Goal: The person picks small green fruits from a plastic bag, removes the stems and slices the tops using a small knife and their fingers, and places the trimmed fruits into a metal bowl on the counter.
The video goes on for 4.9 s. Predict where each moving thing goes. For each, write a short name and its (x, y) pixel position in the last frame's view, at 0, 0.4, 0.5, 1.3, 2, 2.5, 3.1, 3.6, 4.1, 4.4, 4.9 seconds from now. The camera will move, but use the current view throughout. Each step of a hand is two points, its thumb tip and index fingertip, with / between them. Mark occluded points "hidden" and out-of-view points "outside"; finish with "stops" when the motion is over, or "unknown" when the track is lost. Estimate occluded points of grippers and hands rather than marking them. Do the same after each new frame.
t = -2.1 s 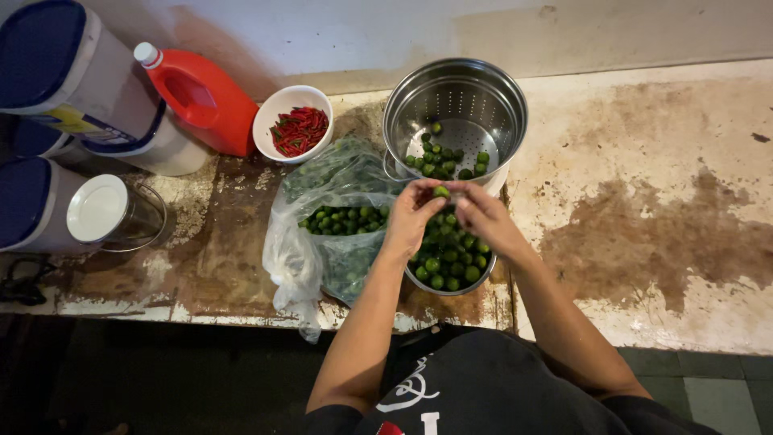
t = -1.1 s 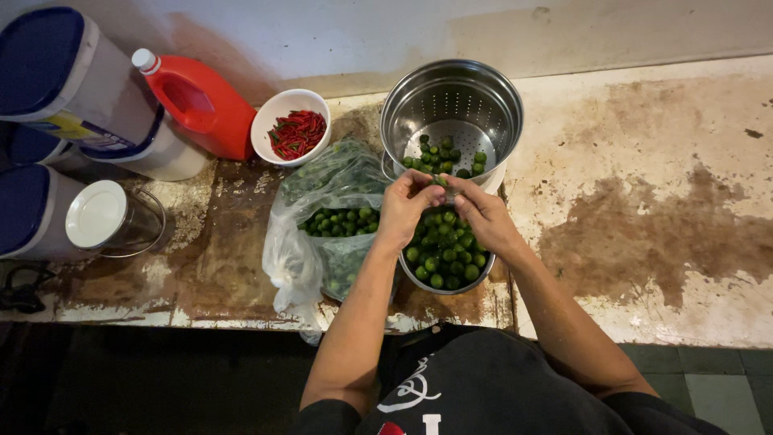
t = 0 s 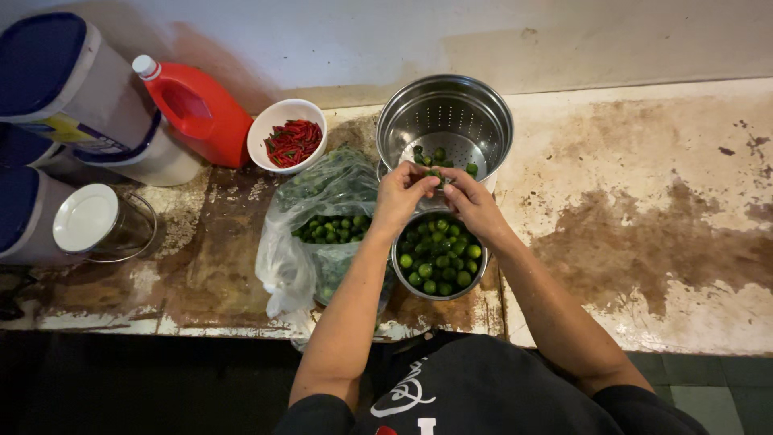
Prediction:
small knife: (440, 179) (446, 173) (447, 172) (457, 163) (449, 159) (460, 205) (462, 196) (453, 197) (426, 195) stops
small green citrus fruit: hidden hidden hidden hidden (419, 177) (401, 228) (396, 211) (403, 202) (432, 193) stops
left hand: (437, 178)/(430, 175) (445, 180)/(440, 178) (444, 177)/(440, 174) (475, 263)/(469, 245) (421, 184)/(416, 167) (405, 233)/(397, 220) (402, 215)/(392, 205) (409, 207)/(399, 194) (429, 201)/(426, 188) (428, 201)/(427, 185) (423, 199)/(423, 192)
right hand: (447, 188)/(436, 171) (451, 184)/(445, 175) (451, 183)/(445, 172) (460, 173)/(457, 155) (456, 177)/(455, 158) (463, 221)/(472, 216) (463, 208)/(474, 208) (459, 211)/(467, 199) (439, 212)/(438, 185) stops

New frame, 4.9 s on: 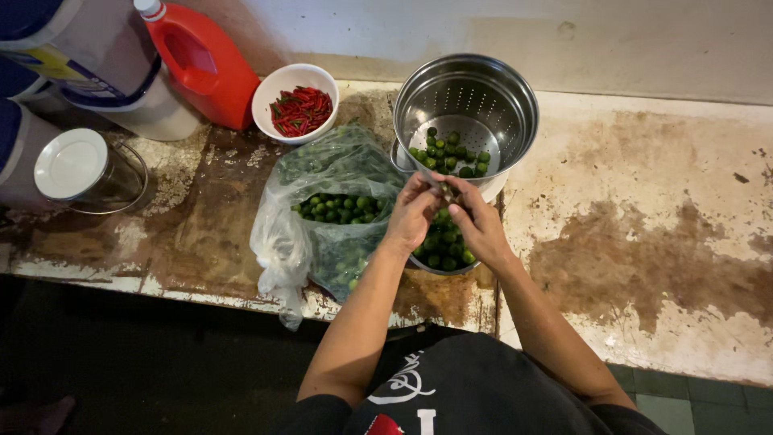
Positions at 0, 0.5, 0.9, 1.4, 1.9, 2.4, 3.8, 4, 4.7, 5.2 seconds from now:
small knife: (436, 185) (466, 189) (464, 180) (444, 197) (450, 193) (452, 197) (459, 181) (447, 192) stops
left hand: (435, 191)/(436, 183) (453, 206)/(452, 196) (449, 204)/(450, 194) (443, 200)/(440, 187) (441, 192)/(440, 186) (439, 193)/(442, 190) (444, 198)/(446, 177) (444, 197)/(446, 178) (442, 195)/(438, 180) (440, 192)/(438, 185)
right hand: (454, 209)/(455, 180) (470, 204)/(463, 190) (470, 205)/(471, 183) (456, 213)/(457, 184) (461, 210)/(456, 183) (461, 213)/(454, 188) (466, 203)/(468, 174) (459, 211)/(460, 178) stops

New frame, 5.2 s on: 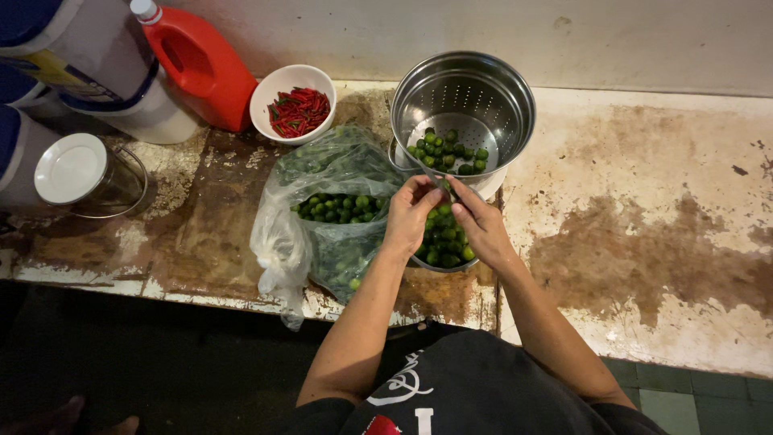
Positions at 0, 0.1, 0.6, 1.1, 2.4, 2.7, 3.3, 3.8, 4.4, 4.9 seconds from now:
small knife: (446, 188) (446, 188) (450, 193) (452, 196) (479, 165) (472, 179) (448, 193) (449, 192) (453, 193) (454, 185)
left hand: (437, 190)/(436, 183) (435, 189)/(436, 183) (439, 190)/(437, 185) (439, 193)/(438, 185) (441, 234)/(454, 224) (439, 219)/(449, 204) (437, 194)/(436, 182) (436, 189)/(433, 185) (437, 190)/(439, 184) (437, 191)/(435, 173)
right hand: (455, 208)/(452, 178) (456, 209)/(453, 179) (455, 207)/(451, 185) (455, 206)/(450, 187) (476, 173)/(479, 153) (472, 194)/(473, 170) (455, 208)/(453, 179) (456, 203)/(452, 174) (459, 204)/(451, 183) (467, 200)/(463, 172)

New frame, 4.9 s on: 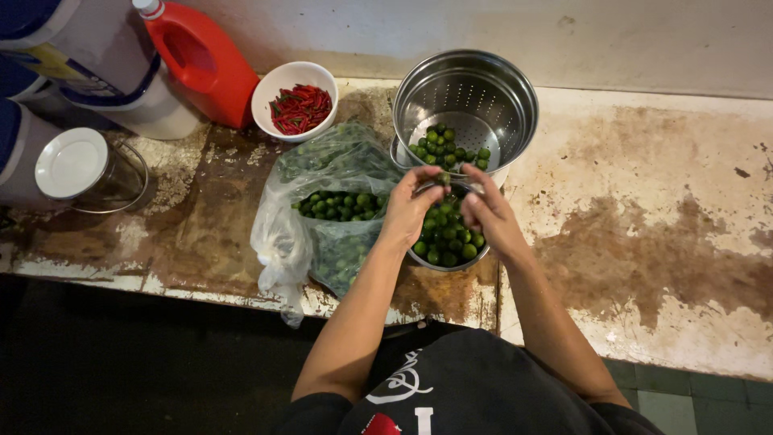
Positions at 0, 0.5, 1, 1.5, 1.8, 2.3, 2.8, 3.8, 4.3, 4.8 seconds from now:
small knife: (457, 182) (485, 180) (482, 184) (460, 193) (447, 189) (453, 189) (457, 188) (481, 167) (472, 175) (445, 190)
left hand: (439, 189)/(438, 171) (436, 181)/(440, 163) (450, 225)/(456, 209) (444, 191)/(445, 176) (444, 188)/(446, 173) (447, 188)/(442, 178) (447, 186)/(443, 179) (468, 244)/(463, 230) (454, 205)/(448, 188) (446, 194)/(440, 181)
right hand: (470, 198)/(466, 170) (487, 191)/(484, 170) (483, 193)/(478, 174) (462, 204)/(457, 176) (459, 206)/(460, 175) (462, 203)/(457, 174) (464, 203)/(456, 179) (480, 175)/(482, 151) (475, 193)/(470, 170) (459, 206)/(455, 175)

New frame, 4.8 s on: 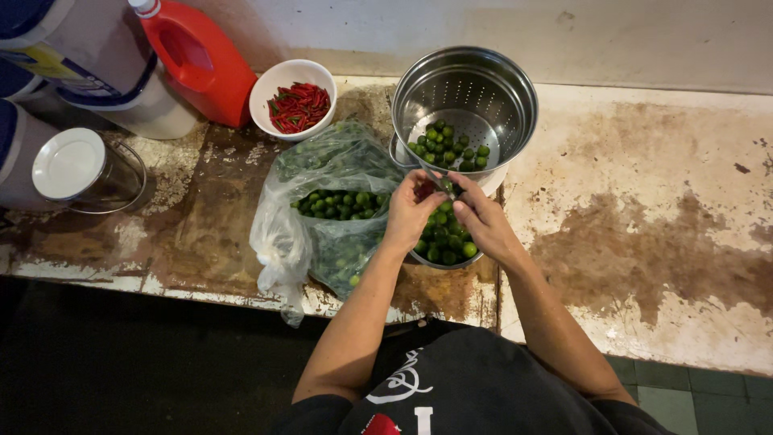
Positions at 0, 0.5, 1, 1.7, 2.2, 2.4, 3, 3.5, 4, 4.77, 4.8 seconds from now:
small knife: (443, 188) (448, 188) (452, 187) (476, 159) (459, 176) (441, 185) (447, 189) (452, 172) (468, 160) (459, 184) (459, 184)
left hand: (444, 193)/(437, 179) (440, 189)/(435, 182) (445, 192)/(443, 184) (453, 251)/(449, 233) (446, 200)/(450, 181) (442, 193)/(440, 175) (437, 185)/(434, 179) (437, 185)/(437, 174) (412, 215)/(410, 213) (430, 185)/(437, 167) (432, 185)/(437, 167)
right hand: (456, 205)/(453, 174) (457, 202)/(451, 175) (460, 197)/(452, 182) (476, 170)/(479, 145) (466, 193)/(462, 168) (454, 202)/(450, 175) (455, 200)/(448, 173) (462, 187)/(459, 170) (472, 174)/(472, 152) (460, 195)/(452, 174) (460, 195)/(451, 174)

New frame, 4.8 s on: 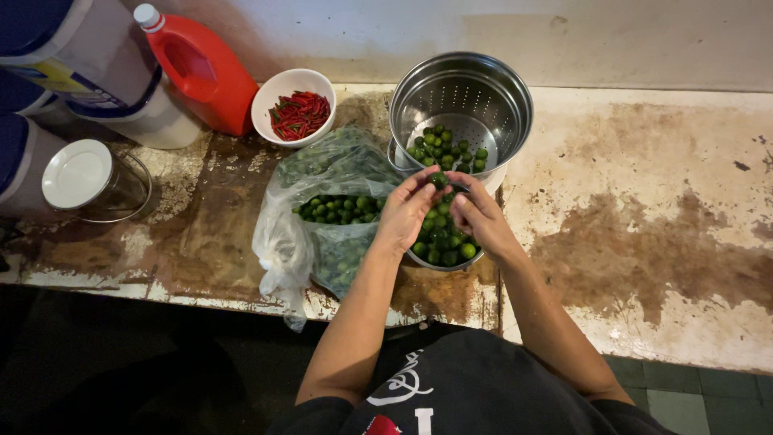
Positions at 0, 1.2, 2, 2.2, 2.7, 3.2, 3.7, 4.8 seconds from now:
small knife: (457, 186) (439, 189) (445, 186) (453, 161) (469, 167) (440, 191) (438, 189) (454, 178)
left hand: (430, 188)/(435, 171) (432, 189)/(425, 180) (436, 192)/(435, 179) (429, 204)/(429, 198) (434, 226)/(435, 211) (434, 193)/(433, 180) (435, 190)/(432, 179) (431, 203)/(430, 194)
right hand: (457, 197)/(449, 177) (450, 204)/(445, 174) (452, 195)/(446, 179) (462, 178)/(460, 163) (470, 176)/(470, 161) (449, 204)/(445, 179) (449, 202)/(446, 175) (458, 188)/(457, 174)

